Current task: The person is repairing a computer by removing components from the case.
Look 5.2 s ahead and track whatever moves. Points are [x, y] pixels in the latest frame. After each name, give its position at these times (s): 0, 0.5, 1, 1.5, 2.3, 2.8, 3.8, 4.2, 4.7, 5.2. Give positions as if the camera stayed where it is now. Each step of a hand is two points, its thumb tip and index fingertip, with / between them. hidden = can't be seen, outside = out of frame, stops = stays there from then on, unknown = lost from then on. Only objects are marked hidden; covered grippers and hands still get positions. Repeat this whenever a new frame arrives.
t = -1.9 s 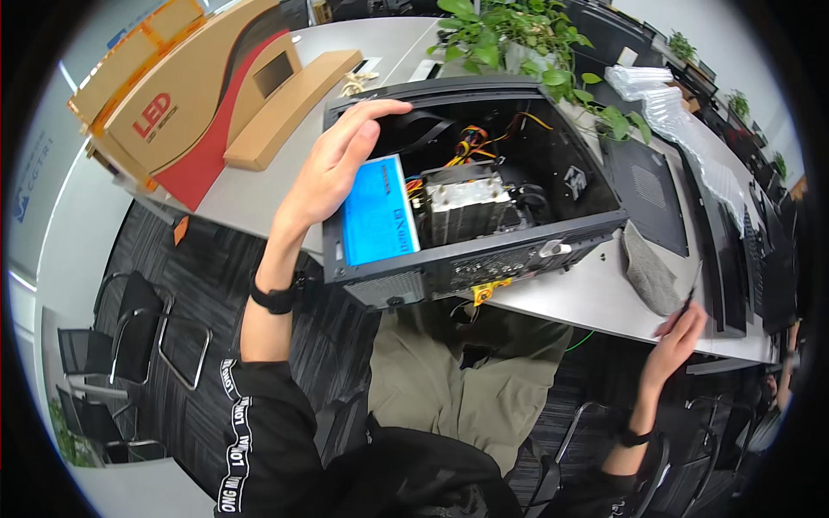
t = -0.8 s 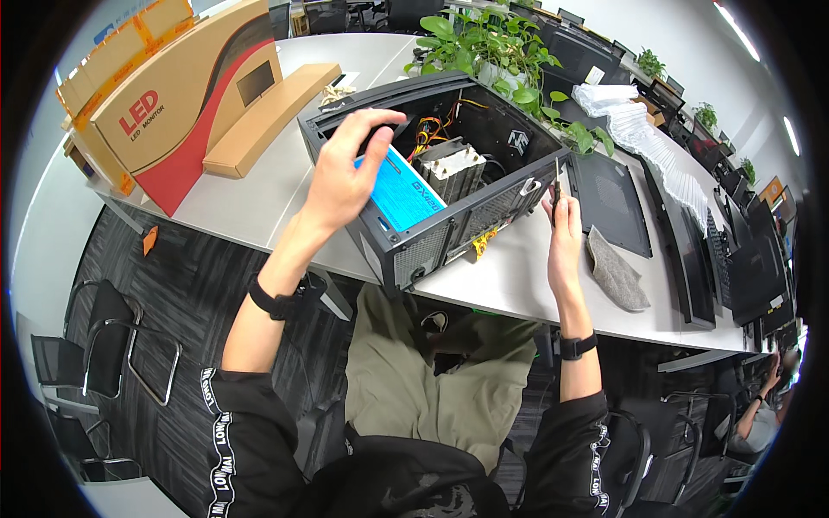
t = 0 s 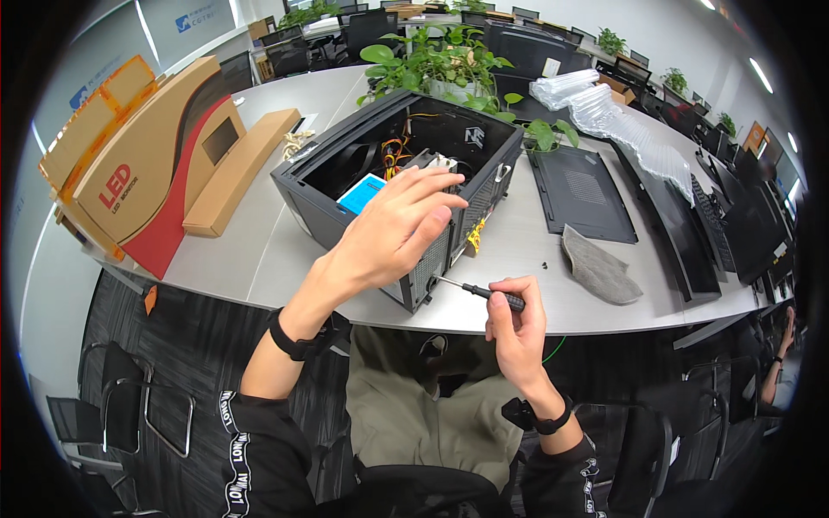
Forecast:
black-handled screwdriver: [484, 293] [473, 284] [468, 291] [469, 287] [466, 284] [473, 279] [462, 286] [470, 284] [464, 288] [474, 285]
left hand: [441, 205]/[454, 196] [444, 171]/[478, 177] [459, 199]/[467, 171] [455, 201]/[466, 173] [453, 200]/[464, 170] [453, 196]/[464, 168] [454, 195]/[463, 168] stops
right hand: [487, 298]/[489, 290] [480, 289]/[485, 281] [470, 297]/[481, 286] [480, 282]/[487, 302] [472, 284]/[475, 276] [472, 289]/[491, 259] [473, 290]/[488, 261] [474, 287]/[492, 254] [470, 291]/[486, 262] [467, 292]/[489, 255]

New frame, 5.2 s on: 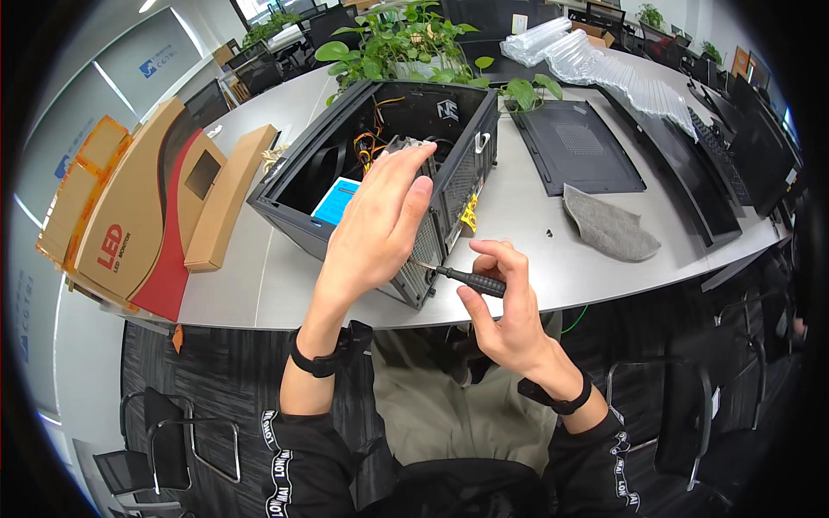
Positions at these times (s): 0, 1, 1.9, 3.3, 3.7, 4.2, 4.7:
left hand: [421, 179]/[429, 149] [428, 183]/[430, 147] [425, 180]/[430, 151] [397, 262]/[403, 251] stops
right hand: [461, 285]/[474, 243] [480, 275]/[480, 237] [462, 282]/[483, 240] [462, 284]/[479, 242] [462, 276]/[481, 235] [456, 274]/[468, 239] [456, 274]/[477, 237]

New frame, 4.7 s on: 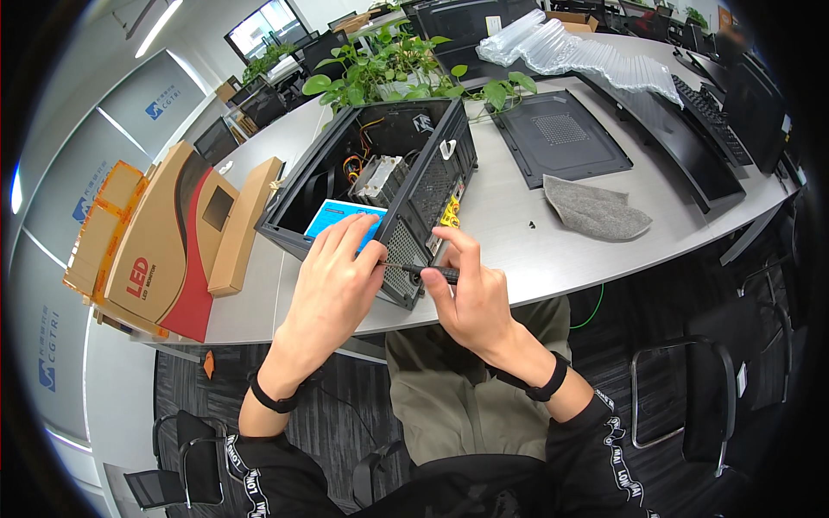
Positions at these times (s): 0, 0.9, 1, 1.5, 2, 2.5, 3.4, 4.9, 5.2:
black-handled screwdriver: [422, 271] [436, 275] [476, 278] [573, 286] [572, 289] [572, 289] [488, 280] [450, 227] [449, 225]
left hand: [377, 267]/[375, 256] [391, 271]/[388, 262] [408, 280]/[406, 271] [496, 257]/[497, 252] [489, 256]/[496, 246] [489, 264]/[498, 252] [375, 204]/[383, 184] [395, 223]/[415, 217] [397, 228]/[416, 218]
right hand: [426, 269]/[441, 233] [447, 279]/[451, 253] [492, 277]/[493, 255] [589, 283]/[591, 270] [587, 286]/[588, 274] [587, 288]/[588, 275] [496, 283]/[495, 269] [459, 232]/[461, 222] [457, 225]/[464, 225]

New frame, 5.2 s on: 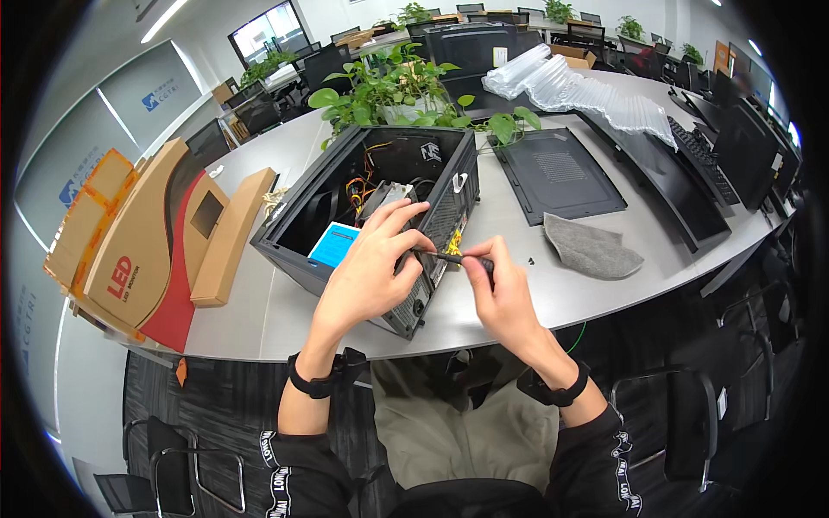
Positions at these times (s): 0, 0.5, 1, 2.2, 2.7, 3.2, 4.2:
left hand: [406, 258]/[424, 249] [403, 256]/[427, 235] [395, 241]/[424, 227] [396, 246]/[422, 224] [396, 245]/[423, 224] [394, 246]/[421, 224] [395, 247]/[419, 231]
right hand: [466, 260]/[471, 259] [465, 262]/[471, 263] [464, 259]/[470, 239] [474, 262]/[479, 226] [474, 262]/[485, 221] [471, 258]/[479, 224] [460, 274]/[456, 240]

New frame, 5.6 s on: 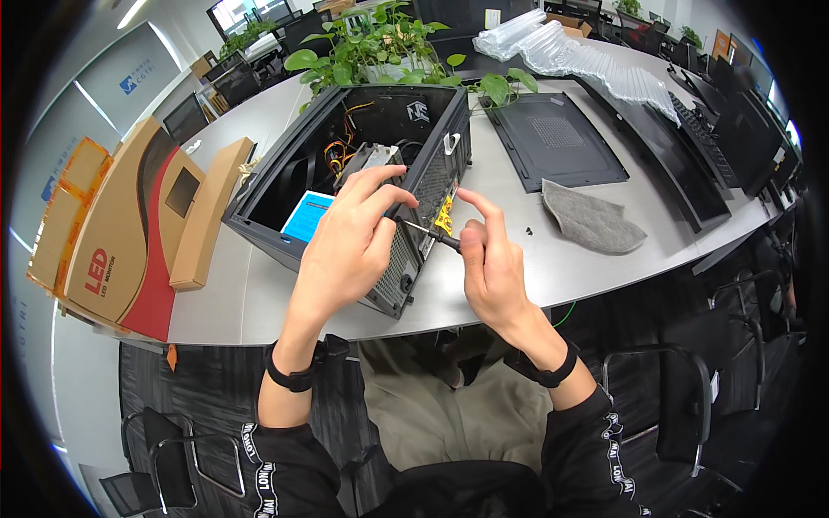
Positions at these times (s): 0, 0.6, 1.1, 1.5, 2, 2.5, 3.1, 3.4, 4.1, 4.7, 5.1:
black-handled screwdriver: [443, 238] [451, 232] [447, 235] [458, 231] [460, 233] [449, 236] [449, 230] [443, 232] [448, 235] [445, 230] [444, 238]
left hand: [379, 220]/[404, 205] [381, 221]/[402, 216] [431, 242]/[433, 227] [436, 234]/[440, 221] [451, 247]/[451, 229] [443, 247]/[454, 222] [442, 242]/[447, 226] [444, 254]/[441, 234] [443, 247]/[442, 230] [436, 244]/[435, 226] [400, 239]/[411, 214]
right hand: [452, 237]/[463, 192] [463, 224]/[467, 189] [452, 237]/[456, 194] [467, 229]/[470, 213] [471, 220]/[476, 242] [456, 233]/[474, 230] [461, 230]/[471, 214] [460, 235]/[467, 198] [461, 232]/[470, 188] [463, 228]/[475, 184] [456, 237]/[461, 204]

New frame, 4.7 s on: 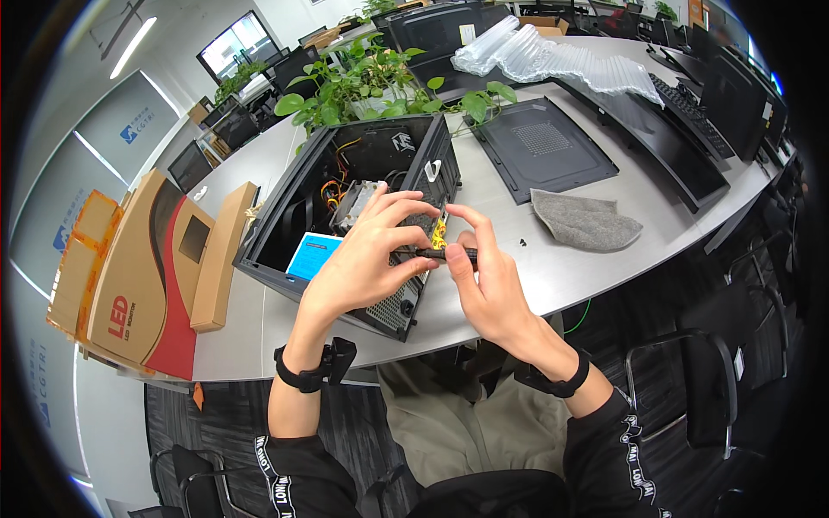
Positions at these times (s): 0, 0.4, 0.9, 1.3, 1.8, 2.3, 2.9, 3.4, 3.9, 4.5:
black-handled screwdriver: [435, 254] [436, 261] [435, 256] [436, 254] [558, 279] [581, 301] [546, 329] [448, 340] [437, 340] [433, 341]
small black screw: hidden hidden [391, 250] [396, 249] hidden hidden [493, 279] stops
left hand: [430, 268]/[427, 251] [395, 267]/[402, 243] [384, 254]/[388, 243] [388, 253]/[386, 244] [491, 293]/[490, 289] [491, 286]/[492, 277] [373, 247]/[381, 223] [403, 239]/[395, 210] [389, 229]/[388, 210] [394, 235]/[392, 209]
right hand: [449, 250]/[457, 207] [447, 260]/[449, 227] [445, 253]/[450, 223] [443, 254]/[442, 228] [573, 278]/[572, 261] [596, 301]/[593, 287] [560, 320]/[556, 315] [461, 342]/[456, 327] [447, 341]/[446, 326] [438, 332]/[435, 361]

